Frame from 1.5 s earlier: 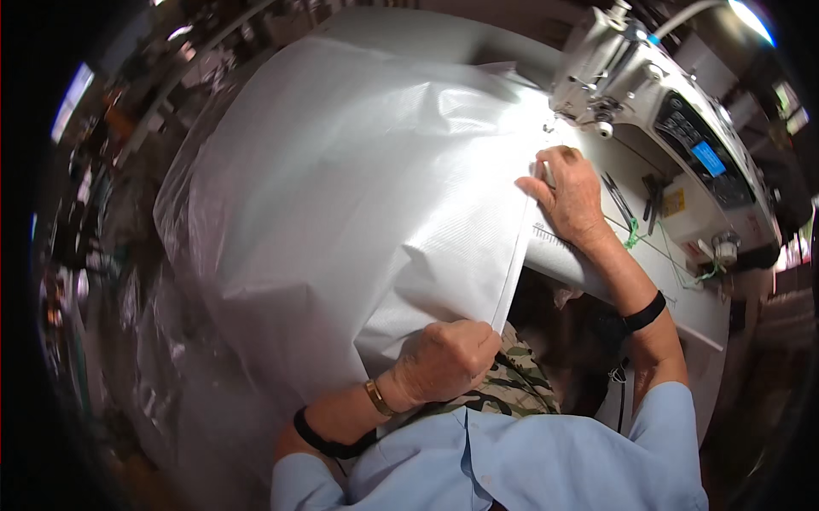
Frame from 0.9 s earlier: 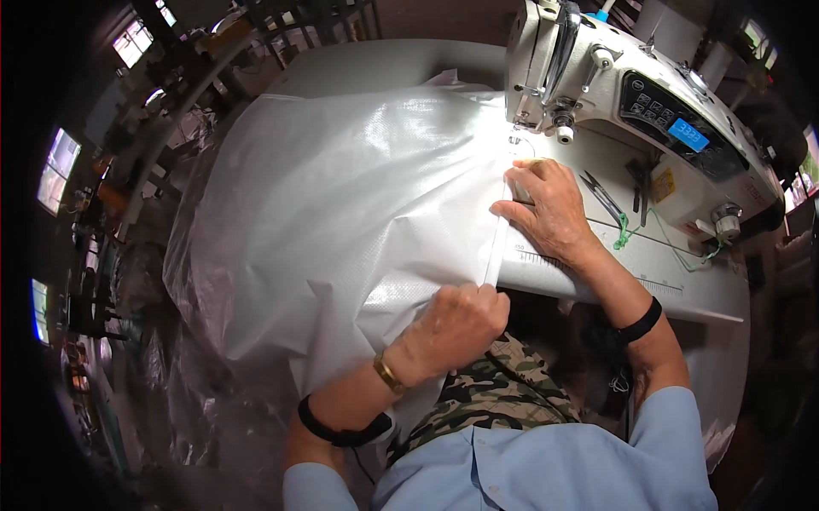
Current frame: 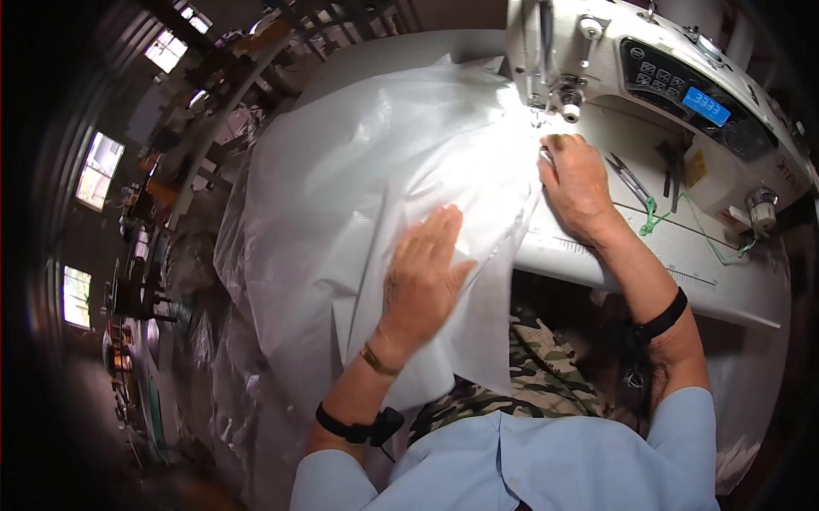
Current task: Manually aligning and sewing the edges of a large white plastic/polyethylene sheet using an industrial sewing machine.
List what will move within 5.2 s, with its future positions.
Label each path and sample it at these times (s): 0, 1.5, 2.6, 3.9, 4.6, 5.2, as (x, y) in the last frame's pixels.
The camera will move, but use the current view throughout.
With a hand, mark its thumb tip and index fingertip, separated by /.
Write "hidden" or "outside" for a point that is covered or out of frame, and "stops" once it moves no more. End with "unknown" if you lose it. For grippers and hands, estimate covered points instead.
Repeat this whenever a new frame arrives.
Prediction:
large white woven plastic sheet: (390, 211) (430, 242) (419, 263) (420, 279) (418, 284) (410, 296)
left hand: (469, 251)/(461, 204) (427, 219)/(419, 177) (412, 234)/(407, 203) (450, 348)/(443, 346) (453, 364)/(446, 361) (465, 371)/(459, 369)
right hand: (543, 163)/(546, 147) (521, 362)/(535, 340) (472, 362)/(465, 352) (473, 380)/(476, 383) (479, 377)/(485, 382) (489, 401)/(491, 406)

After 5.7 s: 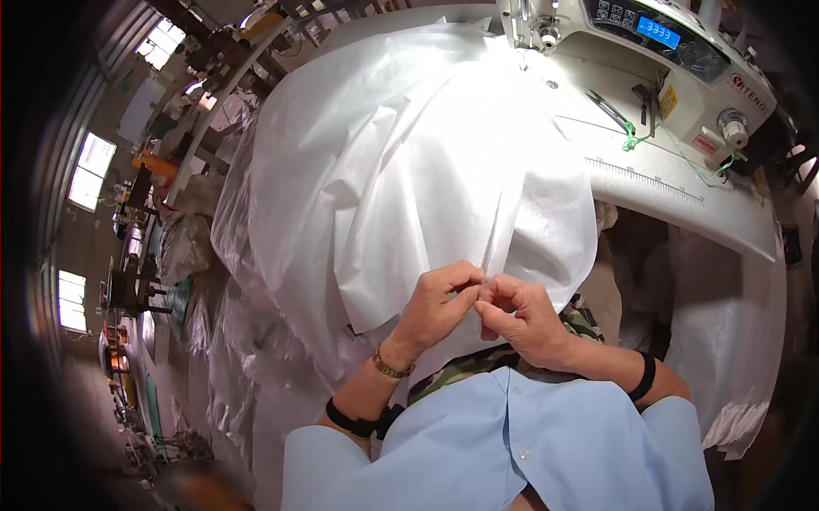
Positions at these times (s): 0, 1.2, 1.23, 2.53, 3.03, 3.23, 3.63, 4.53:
large white woven plastic sheet: (416, 185) (398, 190) (396, 190) (368, 148) (364, 182) (359, 191) (355, 197) (353, 197)
left hand: (481, 286)/(487, 281) (486, 285)/(485, 289) (486, 285)/(487, 288) (427, 283)/(429, 283) (452, 290)/(453, 293) (451, 292)/(453, 294) (468, 310)/(446, 275) (460, 275)/(462, 254)
right hand: (479, 304)/(482, 314) (516, 340)/(528, 333) (507, 341)/(519, 333) (356, 270)/(345, 254) (485, 261)/(473, 248) (480, 276)/(465, 269) (479, 281)/(473, 275) (487, 228)/(498, 197)

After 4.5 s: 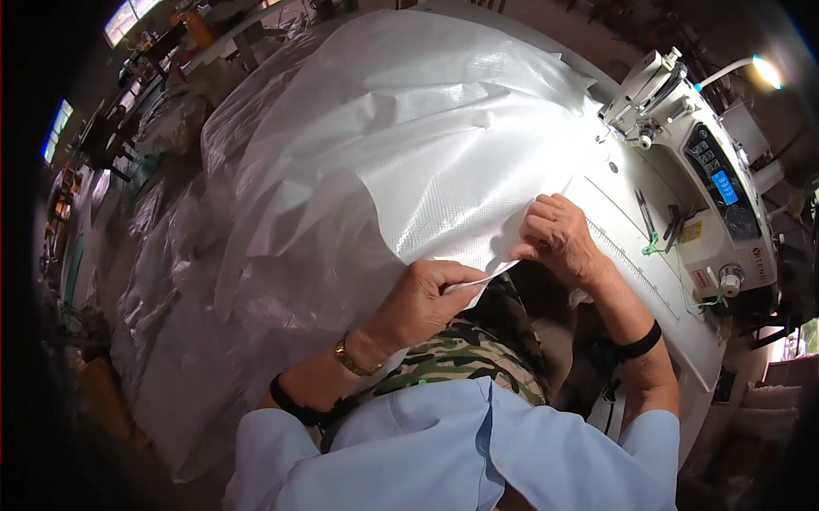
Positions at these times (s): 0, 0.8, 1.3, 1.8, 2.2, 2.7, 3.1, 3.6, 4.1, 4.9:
large white woven plastic sheet: (403, 166) (425, 154) (457, 147) (466, 131) (466, 137) (467, 135) (457, 130) (466, 131) (466, 118) (470, 123)
left hand: (474, 293)/(483, 274) (447, 299)/(464, 285) (469, 318)/(474, 316) (491, 265)/(497, 260) (521, 252)/(530, 247) (540, 206)/(548, 198) (557, 167)/(558, 162) (550, 185)/(548, 182) (568, 168)/(570, 165) (578, 178)/(586, 169)
right hand: (510, 260)/(534, 240) (558, 194)/(576, 174) (559, 179)/(580, 175) (562, 171)/(581, 164) (562, 175)/(580, 164) (564, 169)/(579, 164) (581, 172)/(580, 163) (584, 168)/(576, 163) (581, 171)/(573, 161) (582, 171)/(580, 163)

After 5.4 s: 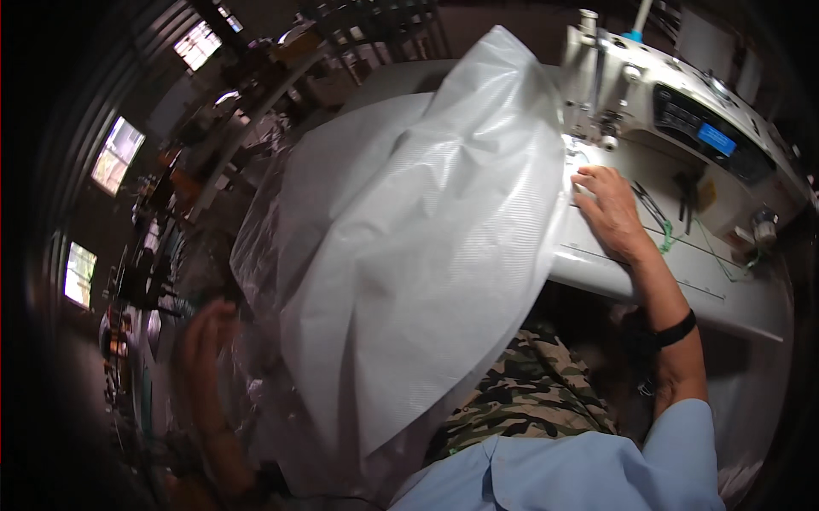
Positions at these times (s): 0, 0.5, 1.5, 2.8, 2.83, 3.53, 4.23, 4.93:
large white woven plastic sheet: (416, 243) (436, 220) (404, 250) (428, 275) (424, 274) (429, 245) (375, 214) (391, 233)
left hand: (210, 323)/(215, 304) (360, 167)/(352, 157) (282, 192)/(263, 153) (463, 336)/(462, 326) (447, 330)/(446, 320) (450, 301)/(453, 286) (373, 337)/(367, 312) (409, 367)/(404, 336)
right hand: (580, 199)/(577, 183) (585, 209)/(578, 187) (568, 242)/(571, 235) (566, 392)/(548, 380) (566, 392)/(549, 379) (560, 397)/(541, 380) (516, 364)/(517, 374) (540, 336)/(560, 339)

